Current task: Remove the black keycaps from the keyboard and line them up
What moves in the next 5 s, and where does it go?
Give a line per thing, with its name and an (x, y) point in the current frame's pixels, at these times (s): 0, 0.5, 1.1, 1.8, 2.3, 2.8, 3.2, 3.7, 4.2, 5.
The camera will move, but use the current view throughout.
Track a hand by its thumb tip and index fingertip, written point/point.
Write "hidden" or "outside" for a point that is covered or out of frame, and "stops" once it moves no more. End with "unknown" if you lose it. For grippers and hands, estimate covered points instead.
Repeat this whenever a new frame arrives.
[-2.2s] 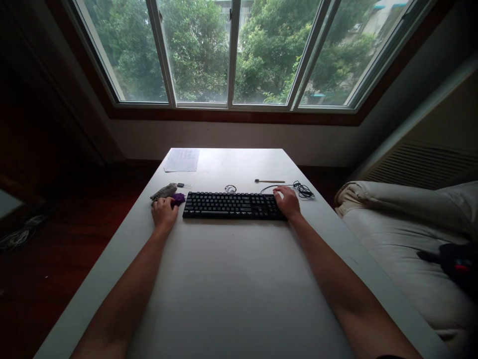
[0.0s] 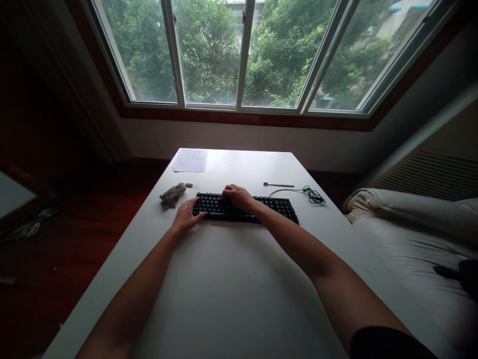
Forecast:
small purple keyboard brush: (226, 198) (265, 200) (244, 189) (205, 201) (213, 201) (263, 203) (299, 206) (227, 203) (217, 205) (302, 207)
right hand: (229, 196)/(220, 198) (273, 198)/(263, 200) (248, 190)/(245, 188) (203, 195)/(203, 195) (211, 199)/(212, 198) (263, 203)/(262, 202) (301, 205)/(298, 205) (227, 206)/(223, 203) (218, 205)/(216, 203) (307, 208)/(303, 205)

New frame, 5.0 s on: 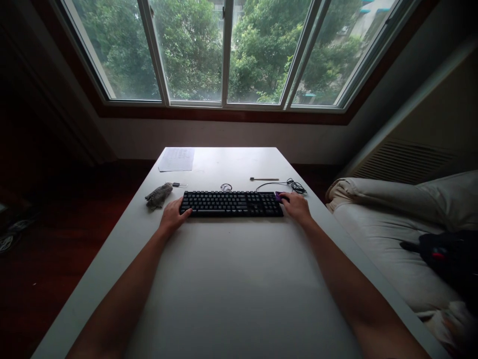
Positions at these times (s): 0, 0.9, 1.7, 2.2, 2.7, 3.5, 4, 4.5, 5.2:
small purple keyboard brush: (279, 197) (198, 205) (216, 202) (268, 201) (283, 199) (282, 205) (261, 211) (263, 208) (259, 205)
right hand: (283, 199)/(280, 196) (197, 209)/(192, 205) (218, 205)/(215, 202) (271, 202)/(267, 199) (285, 200)/(282, 199) (284, 204)/(281, 203) (263, 211)/(258, 210) (262, 209)/(259, 207) (262, 206)/(258, 202)

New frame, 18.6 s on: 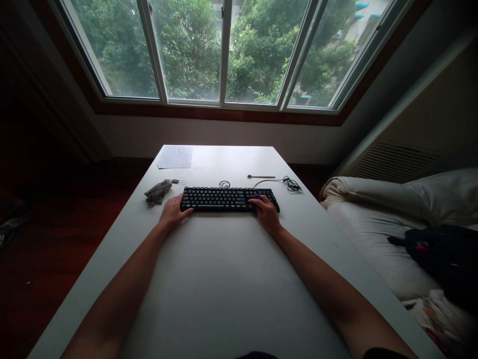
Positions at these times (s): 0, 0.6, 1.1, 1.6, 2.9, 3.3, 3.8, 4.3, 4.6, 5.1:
small purple keyboard brush: (255, 198) (254, 200) (254, 199) (257, 198) (254, 200) (255, 200) (256, 200) (256, 201) (253, 203) (248, 209)
right hand: (257, 205)/(249, 202) (256, 205)/(250, 195) (257, 204)/(250, 198) (260, 203)/(258, 196) (256, 205)/(251, 196) (257, 204)/(251, 196) (258, 203)/(254, 196) (258, 203)/(255, 201) (256, 207)/(250, 201) (252, 209)/(246, 208)

